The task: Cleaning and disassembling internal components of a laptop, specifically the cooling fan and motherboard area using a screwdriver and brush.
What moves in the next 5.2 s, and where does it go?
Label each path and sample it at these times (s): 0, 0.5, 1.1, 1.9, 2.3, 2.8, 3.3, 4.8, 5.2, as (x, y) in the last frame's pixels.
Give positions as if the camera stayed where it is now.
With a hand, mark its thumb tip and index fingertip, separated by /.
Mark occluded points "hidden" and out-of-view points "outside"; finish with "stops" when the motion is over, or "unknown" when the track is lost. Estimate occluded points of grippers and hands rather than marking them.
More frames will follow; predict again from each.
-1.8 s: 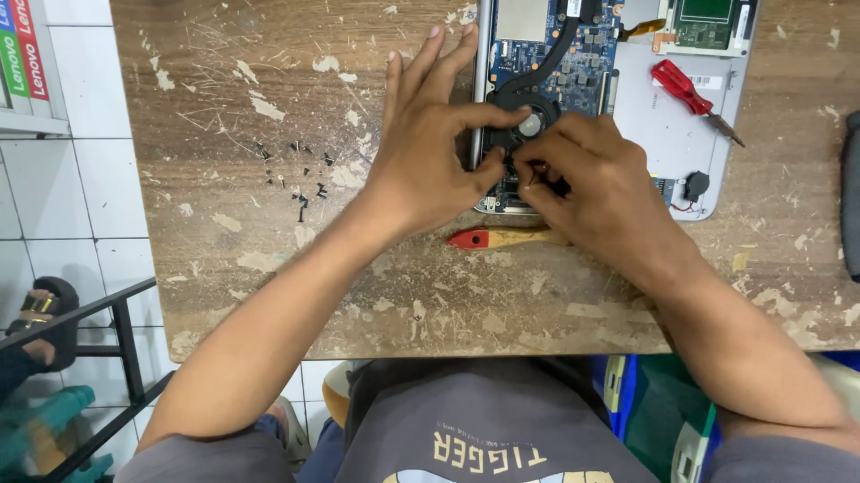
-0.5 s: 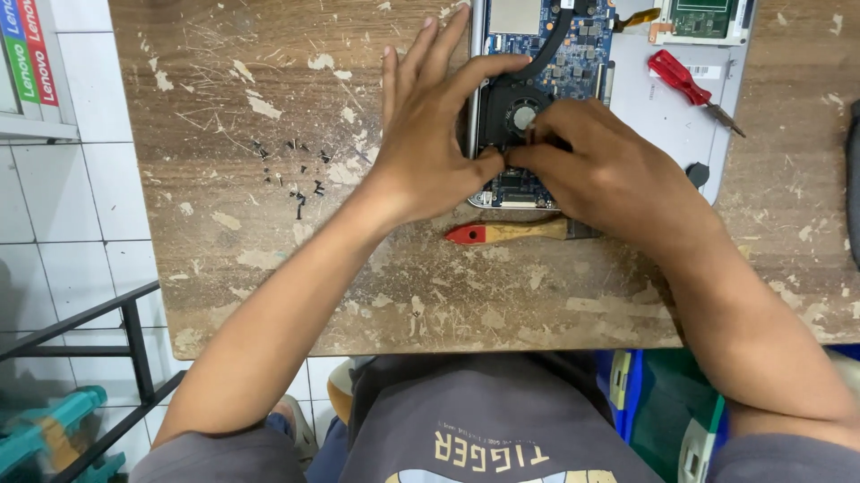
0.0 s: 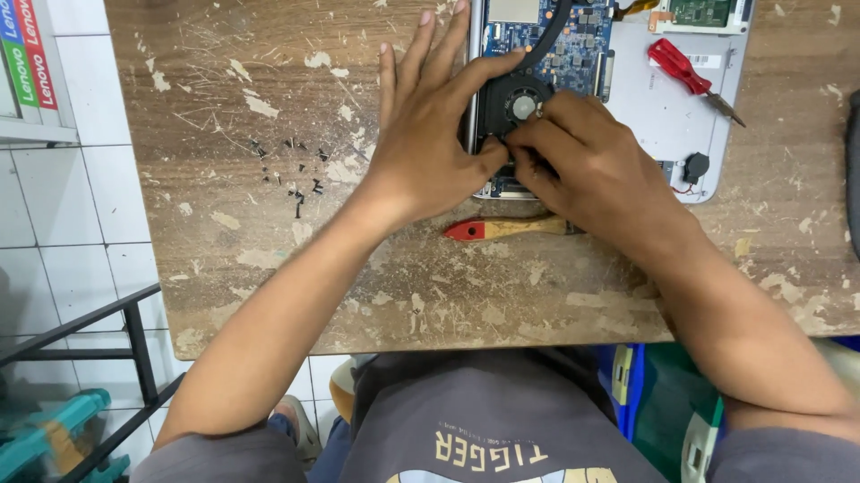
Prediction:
left hand: (498, 152)/(521, 56) (496, 154)/(518, 58) (488, 143)/(519, 52) (468, 124)/(512, 54) (481, 148)/(514, 53) (483, 142)/(516, 35) (489, 142)/(520, 42) (532, 147)/(538, 102) (547, 148)/(541, 144)
right hand: (520, 149)/(519, 141) (518, 138)/(528, 139) (534, 125)/(538, 114) (542, 151)/(546, 142) (537, 155)/(524, 132) (529, 158)/(525, 141) (544, 160)/(534, 148) (550, 143)/(541, 115) (559, 149)/(569, 94)

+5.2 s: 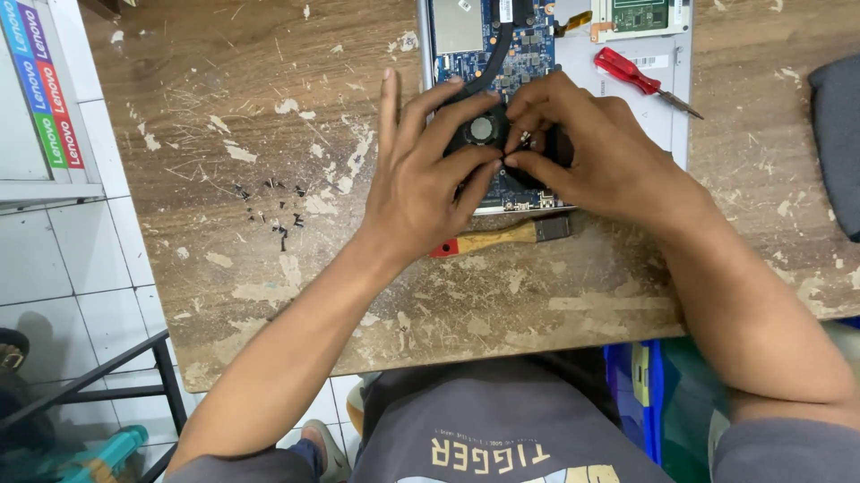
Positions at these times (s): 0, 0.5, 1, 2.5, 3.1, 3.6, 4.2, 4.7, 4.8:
left hand: (505, 162)/(498, 159) (465, 156)/(464, 157) (470, 168)/(471, 165) (482, 168)/(476, 153) (485, 174)/(488, 155) (486, 173)/(484, 148) (457, 167)/(457, 163) (460, 169)/(464, 162) (455, 165)/(462, 155)
right hand: (517, 161)/(515, 111) (510, 159)/(489, 150) (515, 166)/(496, 159) (520, 138)/(514, 136) (530, 148)/(524, 146) (525, 127)/(518, 122) (509, 161)/(491, 123) (491, 161)/(485, 155) (494, 160)/(485, 157)

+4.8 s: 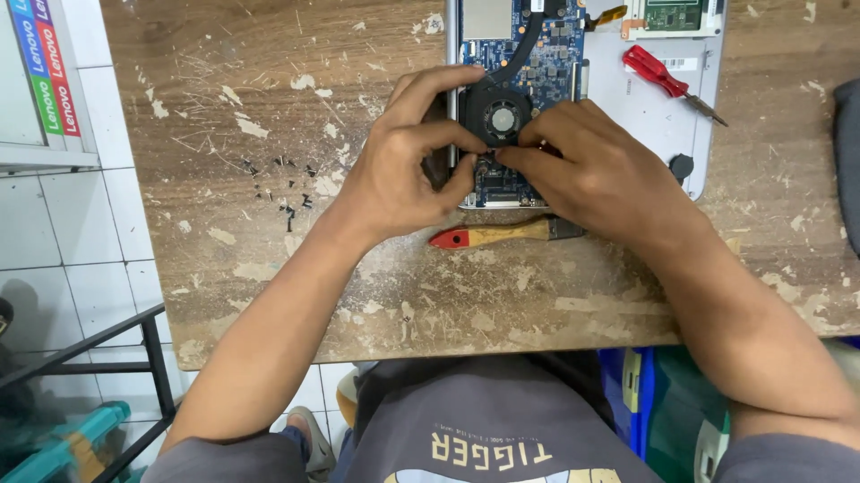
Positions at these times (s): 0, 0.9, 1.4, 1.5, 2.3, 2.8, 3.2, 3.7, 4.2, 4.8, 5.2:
red-handled screwdriver: (673, 86) (673, 86) (673, 86) (673, 86) (673, 86) (673, 86) (673, 86) (673, 86) (673, 86) (671, 73) (615, 118)
left hand: (475, 156)/(483, 147) (453, 151)/(477, 104) (458, 165)/(484, 93) (464, 164)/(482, 84) (469, 151)/(487, 72) (483, 156)/(481, 83) (482, 156)/(481, 91) (481, 158)/(484, 99) (476, 156)/(483, 126) (476, 151)/(486, 124) (473, 152)/(492, 122)
right hand: (516, 154)/(506, 150) (504, 154)/(507, 148) (485, 151)/(491, 149) (487, 151)/(485, 147) (502, 166)/(490, 157) (497, 161)/(497, 152) (498, 155)/(500, 147) (489, 166)/(498, 161) (490, 167)/(492, 135) (668, 72)/(686, 52) (607, 117)/(617, 98)

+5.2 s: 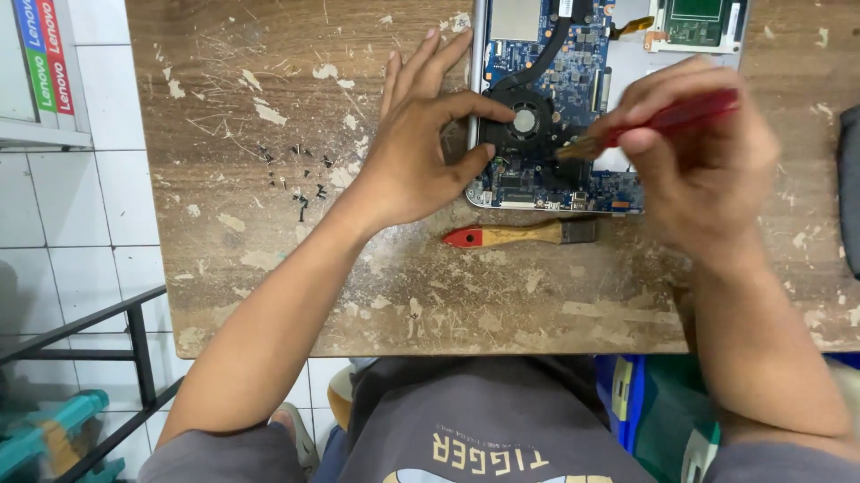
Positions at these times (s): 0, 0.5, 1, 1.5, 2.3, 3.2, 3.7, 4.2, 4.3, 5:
red-handled screwdriver: (638, 126) (569, 128) (585, 123) (567, 136) (543, 165) (632, 98) (540, 164) (540, 174) (550, 188) (557, 189)
left hand: (490, 152)/(511, 123) (493, 151)/(511, 124) (493, 154)/(512, 139) (497, 153)/(507, 143) (492, 154)/(507, 141) (499, 145)/(513, 132) (505, 150)/(509, 133) (506, 149)/(506, 137) (508, 149)/(505, 138) (513, 147)/(504, 136)
right hand: (632, 124)/(642, 106) (551, 132)/(563, 115) (563, 128)/(580, 109) (546, 142)/(565, 122) (517, 167)/(546, 150) (625, 98)/(641, 78) (533, 158)/(532, 149) (538, 169)/(532, 152) (542, 167)/(533, 155) (563, 163)/(535, 153)

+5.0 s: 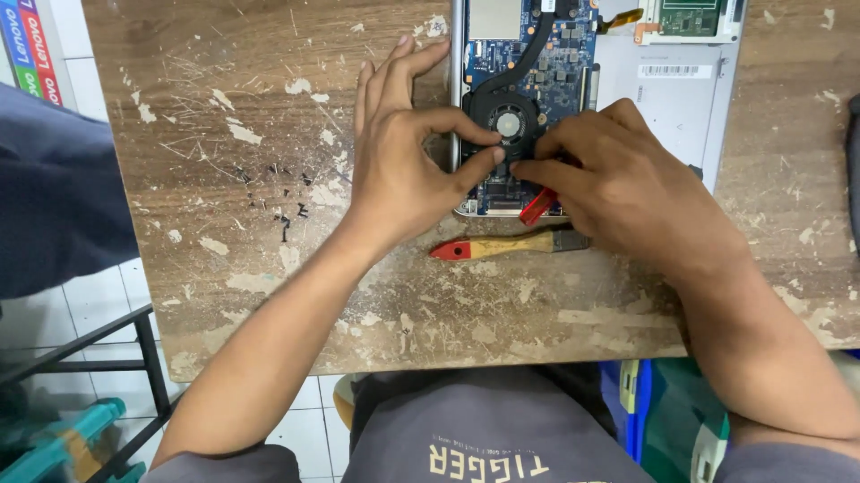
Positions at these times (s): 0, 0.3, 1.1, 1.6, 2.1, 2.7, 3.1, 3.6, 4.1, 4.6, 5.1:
red-handled screwdriver: (544, 200) (546, 209) (546, 200) (560, 181) (575, 175) (570, 151) (565, 149) (581, 150) (578, 156) (576, 158) (661, 126)
left hand: (498, 156)/(487, 145) (495, 156)/(482, 150) (496, 158)/(482, 152) (496, 155)/(484, 145) (507, 161)/(516, 153) (507, 175)/(522, 162) (497, 172)/(523, 161) (492, 172)/(525, 161) (498, 177)/(525, 161) (502, 178)/(532, 160) (482, 176)/(535, 151)
right hand: (551, 170)/(521, 161) (544, 164)/(528, 159) (536, 151)/(529, 148) (541, 163)/(537, 147) (541, 159)/(543, 152) (555, 161)/(542, 148) (553, 160)/(551, 153) (555, 138)/(544, 122) (576, 126)/(552, 124) (580, 114)/(551, 125) (648, 80)/(629, 84)

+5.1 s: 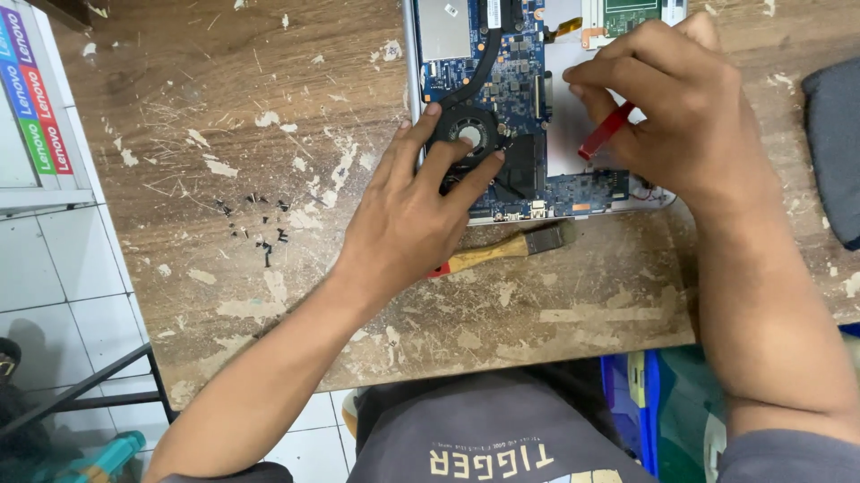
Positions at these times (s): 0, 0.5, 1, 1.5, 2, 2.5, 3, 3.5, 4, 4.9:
red-handled screwdriver: (614, 122) (641, 113) (612, 163) (569, 122) (603, 82) (618, 96) (596, 109) (589, 121) (589, 129) (543, 152)
left hand: (450, 186)/(495, 157) (440, 190)/(450, 199) (477, 307)/(469, 305) (353, 218)/(393, 221) (302, 186)/(342, 187) (320, 201)/(363, 203) (306, 184)/(349, 185) (315, 181)/(358, 179) (319, 184)/(363, 186) (417, 190)/(448, 185)
right hand: (598, 80)/(577, 85) (594, 85)/(598, 56) (546, 142)/(556, 125) (545, 139)/(553, 102) (578, 95)/(602, 77) (633, 55)/(660, 57) (577, 99)/(640, 74) (575, 112)/(649, 59) (574, 120)/(639, 69) (533, 152)/(587, 128)

